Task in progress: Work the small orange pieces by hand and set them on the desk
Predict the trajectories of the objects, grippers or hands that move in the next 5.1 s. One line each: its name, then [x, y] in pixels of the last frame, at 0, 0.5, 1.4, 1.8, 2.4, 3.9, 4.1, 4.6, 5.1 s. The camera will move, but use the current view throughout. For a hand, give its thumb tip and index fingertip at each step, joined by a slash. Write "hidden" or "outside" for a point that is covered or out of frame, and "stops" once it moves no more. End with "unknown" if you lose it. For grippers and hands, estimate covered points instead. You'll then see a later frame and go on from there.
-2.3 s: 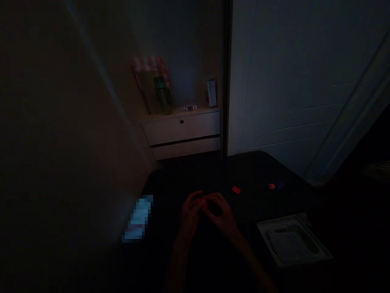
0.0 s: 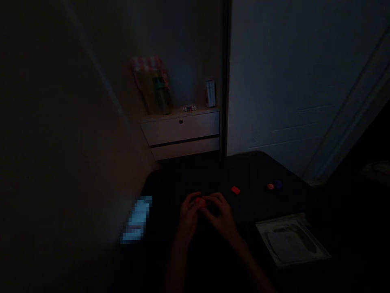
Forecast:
right hand: [203, 207]/[202, 199] [203, 207]/[201, 200] [203, 205]/[202, 198] [204, 204]/[203, 197] [205, 204]/[203, 196] [203, 206]/[202, 200] [203, 206]/[202, 200] [206, 200]/[205, 197] [207, 200]/[204, 197]

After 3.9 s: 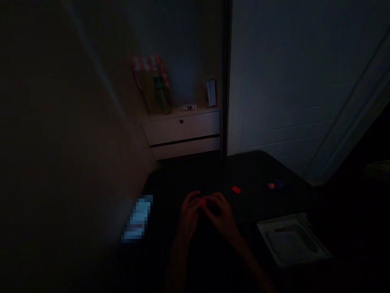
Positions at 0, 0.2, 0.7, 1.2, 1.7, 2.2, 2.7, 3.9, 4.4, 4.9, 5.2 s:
right hand: [204, 206]/[203, 199] [204, 206]/[203, 199] [207, 200]/[205, 197] [208, 199]/[204, 197] [207, 200]/[204, 198] [206, 202]/[203, 199] [209, 200]/[207, 197] [204, 204]/[209, 185] [201, 207]/[204, 187] [201, 207]/[200, 190] [200, 209]/[200, 191]

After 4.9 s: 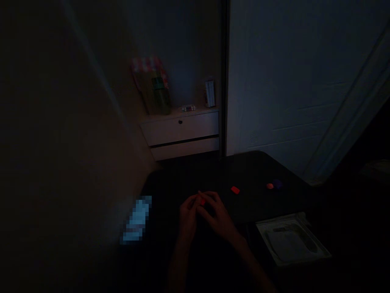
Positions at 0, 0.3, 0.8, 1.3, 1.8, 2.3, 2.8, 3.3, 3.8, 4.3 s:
right hand: [200, 208]/[200, 191] [199, 209]/[199, 192] [200, 208]/[198, 193] [202, 206]/[201, 191] [209, 201]/[204, 198] [209, 200]/[207, 200] [209, 199]/[207, 199] [209, 199]/[207, 199] [209, 198]/[209, 196] [205, 205]/[203, 194]

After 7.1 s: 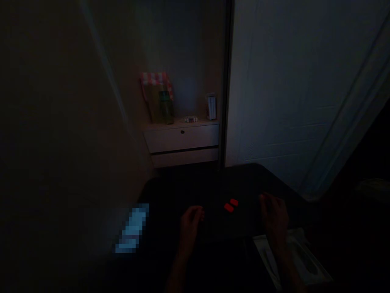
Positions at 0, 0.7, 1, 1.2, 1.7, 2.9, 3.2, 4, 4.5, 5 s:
small light orange piece: [263, 198] [230, 197] [202, 202] [200, 206] [201, 208] stops
right hand: [263, 197]/[263, 194] [231, 196]/[230, 193] [205, 202]/[202, 199] [203, 205]/[201, 204] [203, 208]/[200, 206] [200, 213]/[197, 211] [200, 213]/[197, 213] [201, 209]/[201, 210] [202, 208]/[202, 207] [203, 209]/[202, 207]

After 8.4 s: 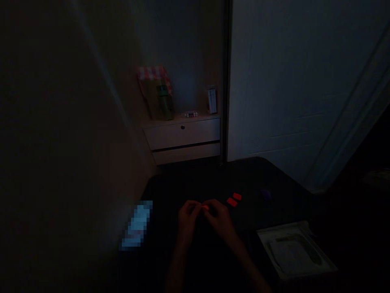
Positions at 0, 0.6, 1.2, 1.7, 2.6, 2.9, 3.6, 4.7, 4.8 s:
small light orange piece: [205, 208] [207, 208] [208, 200] [208, 200] [203, 203] stops
right hand: [204, 208]/[201, 207] [206, 209]/[202, 209] [209, 199]/[205, 200] [208, 201]/[205, 197] [204, 203]/[203, 200] [204, 205]/[201, 200] stops

